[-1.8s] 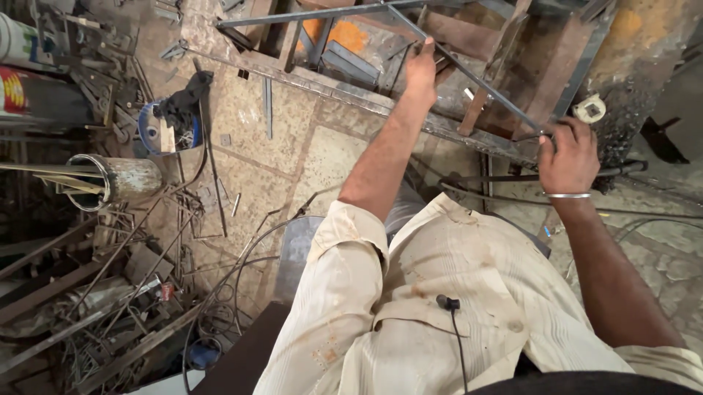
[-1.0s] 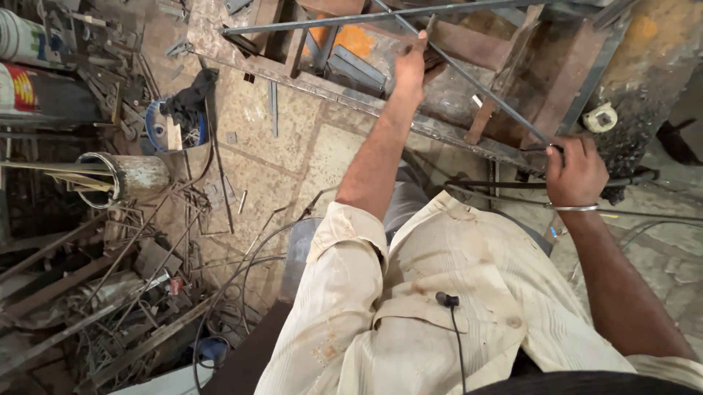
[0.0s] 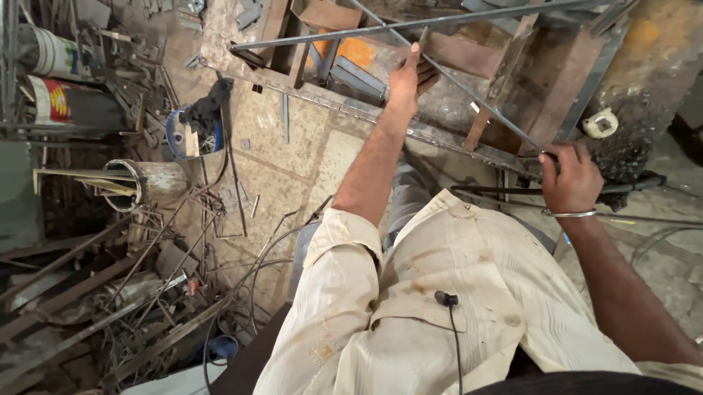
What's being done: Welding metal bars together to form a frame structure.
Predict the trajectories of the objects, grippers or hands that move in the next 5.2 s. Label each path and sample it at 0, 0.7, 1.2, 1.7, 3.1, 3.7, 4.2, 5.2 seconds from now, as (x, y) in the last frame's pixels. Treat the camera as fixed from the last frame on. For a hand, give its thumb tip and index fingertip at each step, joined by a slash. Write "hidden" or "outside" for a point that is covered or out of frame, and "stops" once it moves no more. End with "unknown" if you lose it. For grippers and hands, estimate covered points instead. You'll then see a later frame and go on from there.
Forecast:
crossed grey metal bar frame: (389, 29) (388, 29) (389, 28) (389, 28) (394, 27) (393, 23) (400, 28) (465, 24)
left hand: (415, 46)/(425, 57) (410, 46)/(415, 53) (412, 46)/(415, 53) (410, 47)/(414, 55) (423, 47)/(395, 31) (418, 44)/(418, 50) (425, 48)/(428, 56) (496, 53)/(493, 64)
right hand: (541, 156)/(549, 152) (536, 156)/(546, 150) (538, 155)/(549, 149) (539, 156)/(550, 150) (543, 159)/(551, 151) (543, 155)/(551, 147) (549, 163)/(557, 154) (608, 170)/(637, 187)

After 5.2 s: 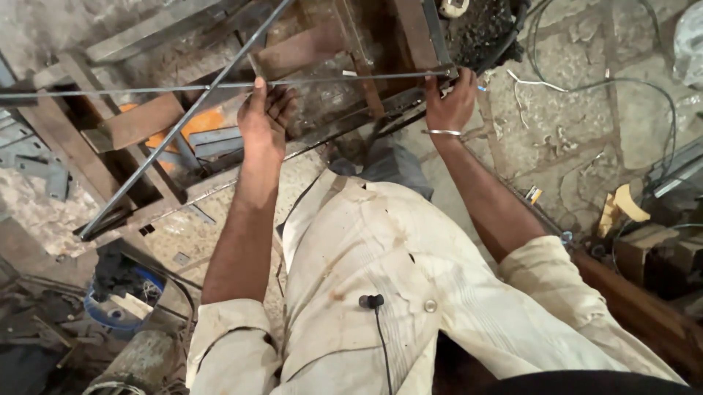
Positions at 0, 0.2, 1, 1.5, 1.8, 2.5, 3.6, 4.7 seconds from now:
crossed grey metal bar frame: (212, 87) (215, 91) (229, 83) (232, 87) (235, 85) (235, 86) (238, 77) (251, 89)
left hand: (259, 83)/(269, 87) (261, 84)/(270, 85) (271, 82)/(278, 83) (273, 81)/(284, 87) (274, 82)/(284, 88) (272, 81)/(287, 88) (273, 73)/(287, 81) (265, 74)/(281, 85)
right hand: (426, 76)/(454, 70) (434, 73)/(457, 66) (444, 69)/(470, 53) (445, 73)/(469, 54) (447, 76)/(472, 55) (445, 72)/(470, 54) (442, 68)/(467, 52) (449, 59)/(471, 47)

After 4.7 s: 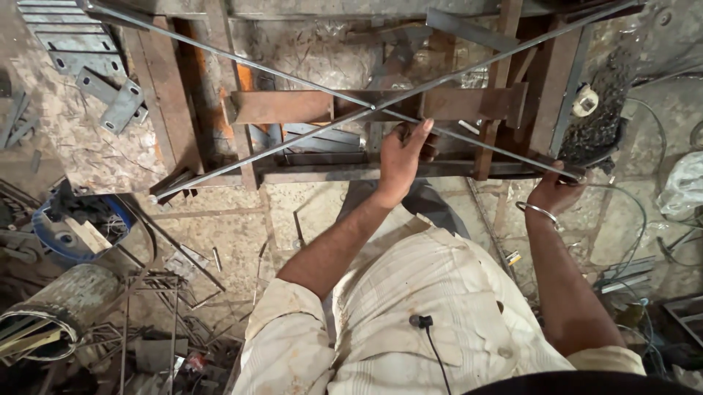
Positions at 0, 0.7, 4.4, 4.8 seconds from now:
crossed grey metal bar frame: (375, 108) (379, 115) (329, 104) (328, 106)
left hand: (427, 124)/(428, 134) (429, 122)/(430, 128) (379, 116)/(383, 124) (374, 117)/(377, 123)
right hand: (558, 161)/(582, 161) (557, 156)/(570, 159) (580, 19)/(586, 12) (567, 69)/(612, 30)

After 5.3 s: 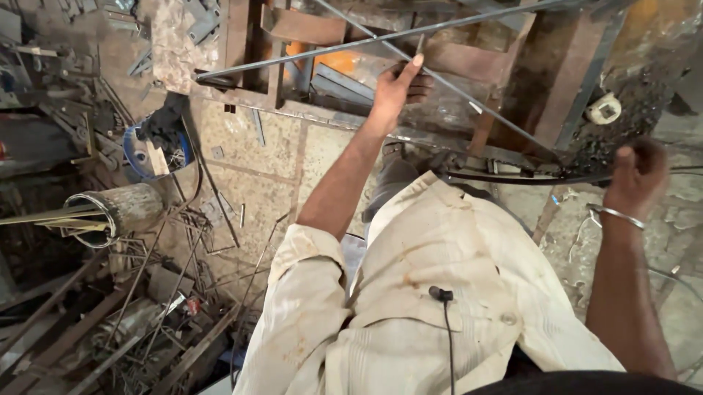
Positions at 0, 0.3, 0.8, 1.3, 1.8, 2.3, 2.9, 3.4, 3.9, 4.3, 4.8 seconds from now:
crossed grey metal bar frame: (378, 38) (376, 47) (384, 43) (397, 46) (400, 44) (397, 47) (400, 47) (399, 43) (405, 40) (416, 17) (395, 33)
left hand: (417, 58)/(421, 72) (413, 64)/(418, 78) (426, 64)/(429, 72) (439, 65)/(440, 73) (449, 70)/(446, 76) (446, 72)/(443, 80) (440, 66)/(441, 78) (443, 64)/(446, 81) (449, 62)/(450, 78) (458, 42)/(454, 44) (439, 47)/(437, 58)
right hand: (620, 151)/(631, 145) (570, 164)/(586, 153) (546, 170)/(576, 167) (574, 165)/(592, 173) (569, 177)/(606, 171) (579, 182)/(591, 173) (573, 178)/(591, 170) (569, 175)/(585, 169) (573, 175)/(588, 169) (586, 161)/(608, 156) (569, 151)/(589, 140)

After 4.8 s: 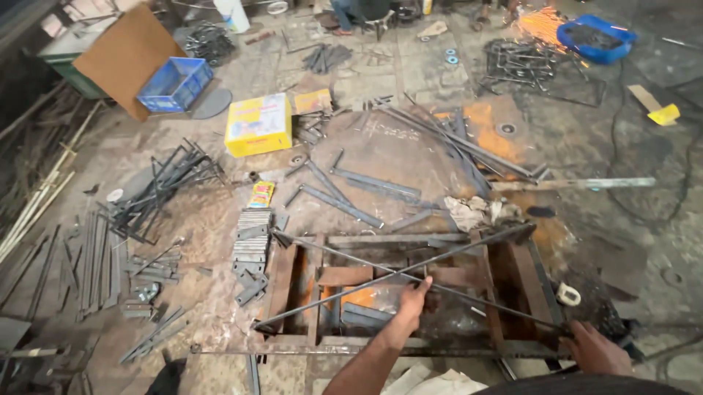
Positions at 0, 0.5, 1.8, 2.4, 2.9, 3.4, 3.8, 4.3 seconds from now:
left hand: (430, 276)/(431, 283) (425, 274)/(427, 282) (411, 265)/(416, 273) (416, 265)/(423, 275) (419, 264)/(424, 274) (416, 263)/(422, 272) (415, 265)/(419, 273) (421, 267)/(425, 275)
right hand: (564, 340)/(572, 327) (552, 326)/(558, 310) (545, 319)/(553, 313) (550, 322)/(556, 314) (545, 322)/(550, 310) (541, 322)/(544, 315) (545, 321)/(548, 311) (546, 325)/(551, 322)

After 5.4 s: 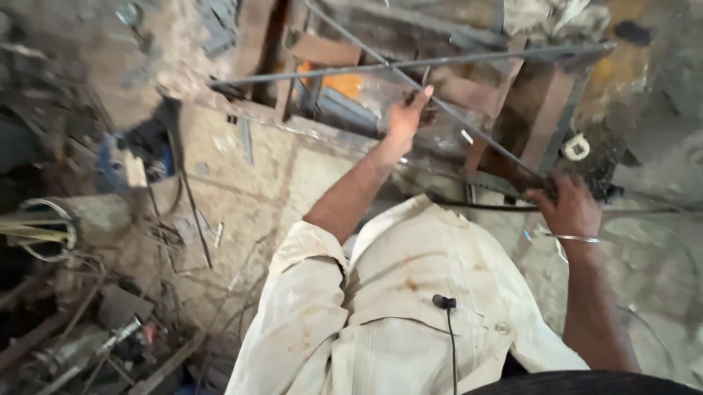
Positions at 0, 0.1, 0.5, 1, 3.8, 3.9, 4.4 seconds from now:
crossed grey metal bar frame: (390, 65) (392, 68) (392, 74) (392, 79) (401, 83) stops
left hand: (429, 92)/(428, 99) (430, 92)/(429, 98) (431, 98)/(436, 108) (426, 100)/(427, 108) (428, 108)/(432, 111) (428, 116)/(429, 111) (407, 117)/(426, 105)
right hand: (532, 194)/(553, 177) (531, 189)/(553, 174) (432, 86)/(440, 71) (401, 79)/(408, 74) (380, 80)/(405, 39) (378, 109)/(407, 58) (364, 122)/(395, 71)

